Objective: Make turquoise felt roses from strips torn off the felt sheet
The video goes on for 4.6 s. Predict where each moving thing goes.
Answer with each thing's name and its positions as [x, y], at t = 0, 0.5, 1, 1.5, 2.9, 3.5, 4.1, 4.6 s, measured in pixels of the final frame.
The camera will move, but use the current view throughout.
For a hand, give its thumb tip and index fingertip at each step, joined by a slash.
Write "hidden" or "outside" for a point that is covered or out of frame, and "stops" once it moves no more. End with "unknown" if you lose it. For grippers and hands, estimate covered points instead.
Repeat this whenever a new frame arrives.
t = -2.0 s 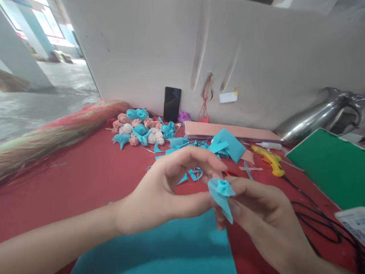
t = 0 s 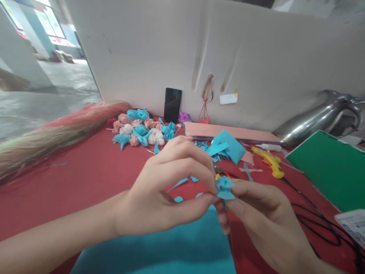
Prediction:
turquoise felt rose: [224, 188] [221, 190] [220, 199] [215, 211] [209, 232] [206, 251] [216, 202] [229, 203]
left hand: [224, 194]/[219, 202] [215, 183]/[216, 199] [222, 199]/[216, 198] [218, 207]/[222, 207] [220, 217]/[201, 231] [221, 232]/[200, 253] [209, 180]/[208, 183] [218, 200]/[220, 212]
right hand: [218, 198]/[217, 213] [211, 200]/[212, 222] [216, 211]/[214, 222] [219, 214]/[212, 223] [209, 265]/[212, 252] outside/[214, 252] [206, 228]/[220, 219] [213, 235]/[221, 217]

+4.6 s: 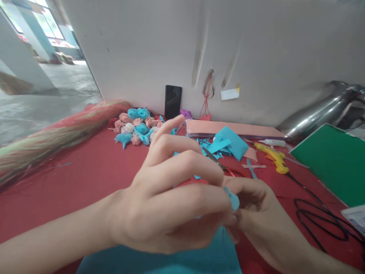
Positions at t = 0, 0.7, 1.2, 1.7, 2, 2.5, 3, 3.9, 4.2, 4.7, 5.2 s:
turquoise felt rose: [232, 199] [230, 201] [228, 200] [231, 199] [217, 216] [208, 228] [207, 237] [207, 234] [205, 233] [201, 240] [225, 204]
left hand: [220, 197]/[223, 209] [205, 201]/[210, 216] unknown
right hand: [215, 232]/[224, 213] [210, 236]/[222, 214] [207, 236]/[221, 213] [206, 227]/[221, 209] [202, 250]/[215, 230] [200, 261]/[203, 235] [198, 267]/[199, 239] outside/[210, 236] [206, 273]/[209, 242] [206, 269]/[208, 239] [223, 234]/[223, 225]

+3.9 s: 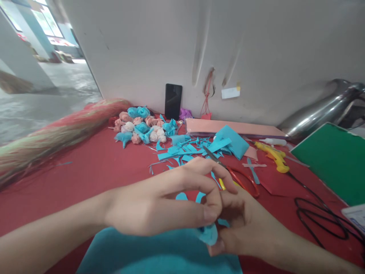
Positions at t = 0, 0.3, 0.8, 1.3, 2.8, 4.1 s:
turquoise felt rose: [208, 232] [206, 232] [202, 238] [226, 203] [237, 199] [240, 190]
left hand: [223, 218]/[205, 232] [230, 216]/[217, 233] [230, 231]/[203, 235] [230, 198]/[232, 199] [231, 208]/[228, 208] [235, 191]/[231, 201]
right hand: outside/[211, 234] [207, 272]/[210, 240] [207, 268]/[209, 238] [225, 232]/[224, 224] [215, 225]/[230, 207] [222, 191]/[225, 197]

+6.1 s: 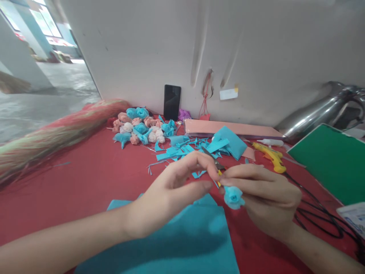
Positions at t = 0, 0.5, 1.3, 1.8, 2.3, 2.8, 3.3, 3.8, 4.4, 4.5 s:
turquoise felt rose: [233, 197] [206, 191] [189, 196] [191, 191] [191, 191] [236, 186] [257, 230] [240, 199] [237, 195] [234, 195]
turquoise felt petal: [180, 200] [180, 200] [180, 200] [185, 199] [180, 197] [186, 186] [232, 194] [233, 185] [230, 188] [228, 187]
left hand: [210, 181]/[217, 183] [182, 171]/[190, 179] [178, 204]/[181, 202] [178, 203]/[183, 207] [176, 191]/[177, 195] [185, 187]/[175, 184] [208, 191]/[230, 197] [218, 192]/[249, 187] [218, 194]/[260, 188] [217, 193]/[262, 188]
right hand: [226, 185]/[217, 187] [209, 184]/[204, 190] [197, 194]/[191, 194] [196, 190]/[192, 190] [196, 189]/[192, 192] [224, 180]/[222, 188] [234, 205]/[245, 210] [226, 187]/[230, 196] [224, 186]/[228, 197] [223, 186]/[227, 198]

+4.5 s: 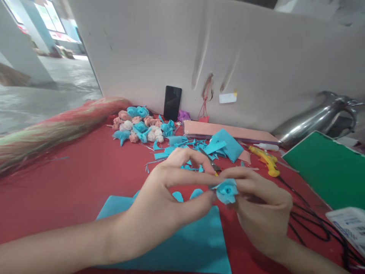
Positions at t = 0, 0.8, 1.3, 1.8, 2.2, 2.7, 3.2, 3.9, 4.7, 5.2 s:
turquoise felt rose: [226, 193] [220, 194] [212, 176] [221, 168] [223, 170] [204, 183] [202, 189] [202, 194] [206, 195] [224, 202]
turquoise felt petal: [221, 184] [217, 187] [214, 169] [214, 172] [214, 175] [205, 177] [199, 183] [199, 188] [201, 192] [219, 196]
left hand: [211, 190]/[250, 185] [204, 192]/[236, 192] [214, 180]/[225, 190] [212, 175]/[231, 178] [206, 179]/[224, 189] [216, 194]/[217, 193] [204, 199]/[213, 201] [199, 205]/[212, 209] [201, 200]/[218, 186] [212, 199]/[223, 189]
right hand: [217, 185]/[219, 195] [213, 184]/[216, 169] [209, 184]/[211, 187] [216, 178]/[217, 186] [219, 184]/[223, 193] [210, 198]/[213, 205] [209, 205]/[204, 207] [203, 214]/[205, 215] [201, 210]/[207, 214] [213, 197]/[214, 205]

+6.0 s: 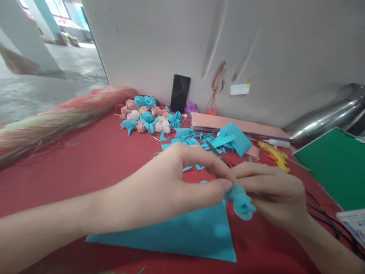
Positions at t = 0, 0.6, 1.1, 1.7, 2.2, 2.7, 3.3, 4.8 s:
turquoise felt rose: [243, 206] [248, 195] [240, 181] [239, 178] [248, 171] [248, 175] [247, 183] [258, 192]
turquoise felt petal: [235, 194] [234, 188] [228, 176] [228, 170] [236, 170] [236, 175] [235, 173] [247, 184]
left hand: [230, 183]/[236, 194] [229, 181]/[239, 194] [225, 177]/[236, 185] [221, 167]/[229, 176] [222, 170]/[237, 178] [232, 179]/[235, 185] [237, 184]/[234, 190] [241, 196]/[243, 198]
right hand: [237, 197]/[221, 199] [226, 189]/[224, 200] [222, 181]/[228, 203] [223, 178]/[221, 178] [236, 178]/[232, 176] [233, 183]/[231, 184] [227, 184]/[236, 207] [231, 190]/[236, 198]

